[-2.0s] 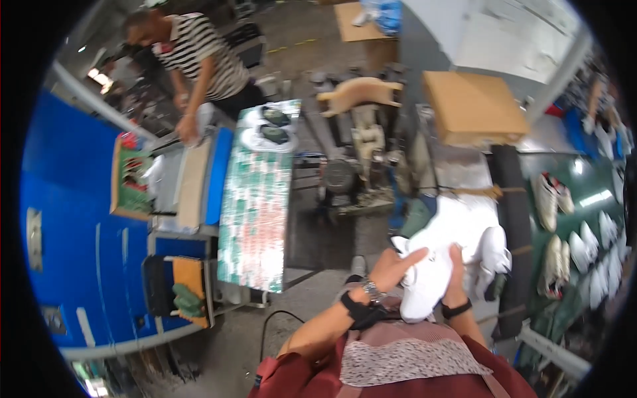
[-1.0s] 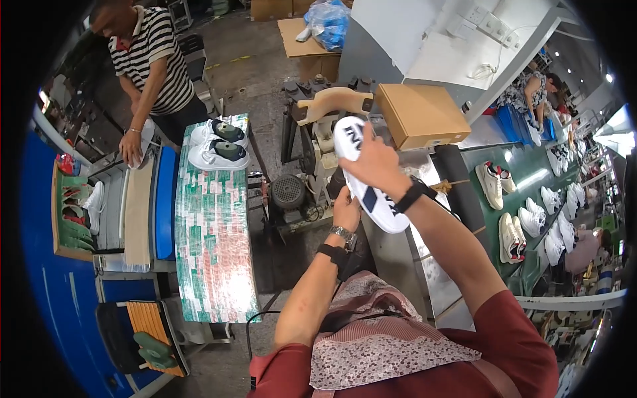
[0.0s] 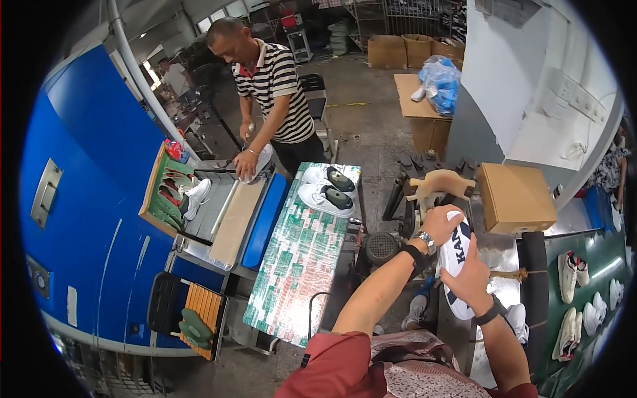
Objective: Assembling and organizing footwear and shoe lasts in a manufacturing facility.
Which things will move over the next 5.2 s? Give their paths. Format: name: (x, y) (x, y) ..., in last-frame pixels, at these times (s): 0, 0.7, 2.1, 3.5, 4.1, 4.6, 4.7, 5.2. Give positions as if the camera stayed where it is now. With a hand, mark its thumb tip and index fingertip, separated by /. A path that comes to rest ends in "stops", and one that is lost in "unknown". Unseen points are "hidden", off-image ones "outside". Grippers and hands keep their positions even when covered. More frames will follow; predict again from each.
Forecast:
white sneaker with navy logo sole: (457, 264) (459, 265) (450, 259) (475, 255) (395, 357) (469, 290) (487, 271) (511, 281)
green plastic shoe last: hidden hidden hidden hidden (433, 258) (518, 322) (523, 344) (508, 390)
left hand: (461, 215)/(459, 213) (452, 215)/(452, 211) (431, 275)/(454, 268) (459, 284)/(451, 279) (379, 370)/(366, 361) (441, 309)/(424, 299) (461, 290)/(448, 275) (470, 313)/(485, 289)
right hand: (445, 271)/(475, 234) (444, 273)/(475, 237) (438, 271)/(475, 240) (475, 206)/(477, 205) (435, 256)/(426, 253) (510, 346)/(535, 331) (509, 366)/(533, 357) (494, 368)/(517, 360)

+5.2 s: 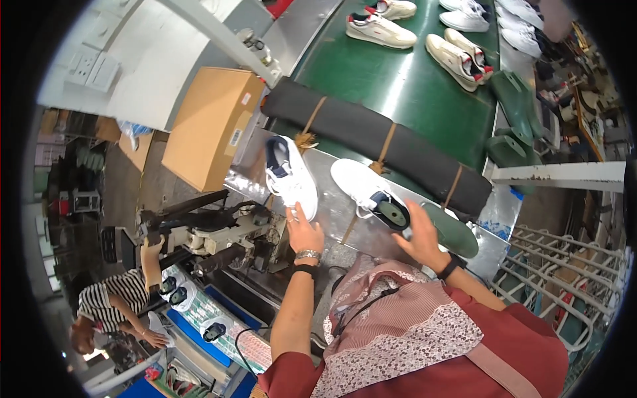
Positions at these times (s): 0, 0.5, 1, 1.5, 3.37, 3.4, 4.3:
white sneaker with navy logo sole: (291, 179) (276, 194) stops
white sneaker with navy logo sole: (368, 192) (347, 261) (219, 263) (224, 267) (218, 262) (218, 263) (306, 324)
green plastic shoe last: (448, 230) hidden hidden hidden hidden hidden (439, 264)
green plastic shoe last: (392, 214) (347, 236) hidden hidden hidden hidden (208, 294)
left hand: (316, 226)/(294, 203) (340, 287)/(309, 250) (236, 281)/(223, 263) (233, 280)/(235, 265) (235, 282)/(245, 275) (236, 284)/(244, 277) (318, 345)/(302, 346)
right hand: (401, 233)/(413, 201) (335, 247)/(325, 228) (201, 277)/(198, 243) (204, 284)/(201, 253) (179, 258)/(171, 253) (178, 258)/(171, 252) (206, 297)/(206, 293)

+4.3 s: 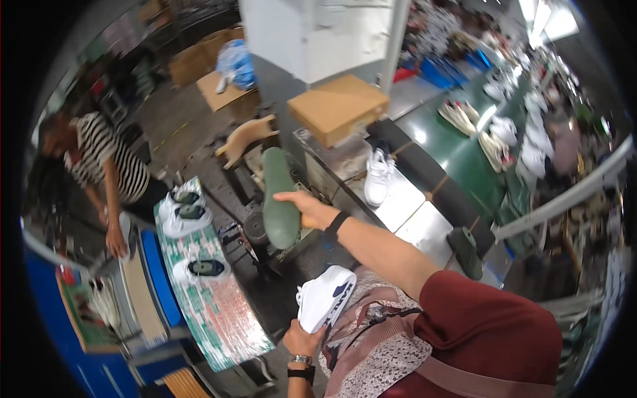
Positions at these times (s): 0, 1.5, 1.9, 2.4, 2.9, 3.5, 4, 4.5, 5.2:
white sneaker with navy logo sole: (378, 177) (388, 151) (470, 159) (483, 162) stops
white sneaker with navy logo sole: (325, 298) (373, 179) (452, 172) (457, 170) stops
green plastic shoe last: (464, 251) (464, 251) (458, 265) (444, 273) (445, 357) hidden hidden hidden hidden
green plastic shoe last: (280, 197) (446, 248) (450, 249) (438, 251) (416, 347) hidden hidden hidden hidden
white sneaker with green last inside: (201, 269) (201, 269) (201, 269) (201, 269) (201, 269) (201, 269) (201, 269) (201, 269) (292, 256)
white sneaker with green last inside: hidden hidden hidden hidden hidden hidden (213, 295) (203, 293) (230, 317)
left hand: (327, 327)/(303, 326) (389, 160)/(391, 151) (469, 160)/(483, 155) (431, 247)/(424, 247) (410, 354)/(423, 333) (433, 360)/(444, 353) (369, 348)/(367, 335) (208, 307)/(188, 284) (251, 320)/(228, 328)
right hand: (279, 197)/(272, 199) (428, 244)/(435, 230) (428, 265)/(445, 253) (425, 256)/(425, 287) (421, 361)/(418, 359) (437, 369)/(436, 369) (410, 350)/(412, 345) (288, 288)/(282, 268) (320, 252)/(321, 244)

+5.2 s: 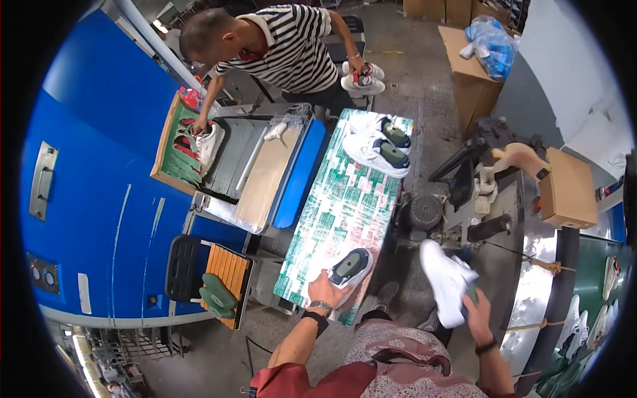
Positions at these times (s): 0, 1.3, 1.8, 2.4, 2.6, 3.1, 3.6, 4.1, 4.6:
white sneaker with green last inside: (446, 282) (529, 250) (522, 256) stops
white sneaker with green last inside: (341, 272) (543, 317) stops
pair of cream sneakers with red trim: (362, 78) (362, 78) (362, 78) (562, 128) (534, 148) (566, 273) (592, 286) (586, 279) (586, 279)
pair of cream sneakers with red trim: (204, 142) (204, 142) (204, 142) (204, 142) (204, 142) (204, 142) (204, 142) (606, 198) (609, 208)
left hand: (355, 289)/(327, 274) (501, 233)/(515, 230) (470, 263)/(471, 269) (564, 199)/(550, 176) (601, 189)/(586, 180) (591, 278)/(586, 270) (566, 328)/(571, 310) (539, 317)/(541, 301) (510, 320)/(509, 309)
right hand: (464, 298)/(469, 291) (518, 232)/(547, 203) (539, 220)/(549, 201) (613, 130)/(601, 132) (608, 168)/(594, 166) (594, 274)/(587, 278) (589, 279)/(600, 273) (591, 191)/(592, 182) (598, 201)/(599, 199)

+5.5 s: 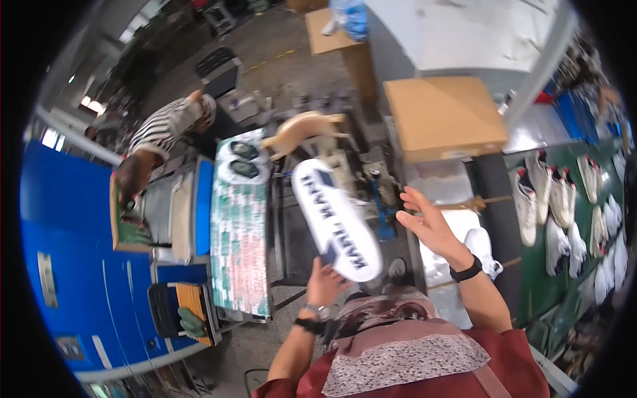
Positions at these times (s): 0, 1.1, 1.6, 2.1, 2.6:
white sneaker with green last inside: (336, 219) (350, 219) (354, 220) (348, 219) (342, 216)
left hand: (322, 257)/(344, 257) (365, 227)/(382, 220) (370, 229)/(389, 222) (376, 230)/(397, 225) (379, 234)/(362, 221)
right hand: (401, 216)/(410, 190) (370, 201)/(374, 196) (370, 206)/(374, 196) (332, 151)/(338, 144) (342, 150)/(329, 137)

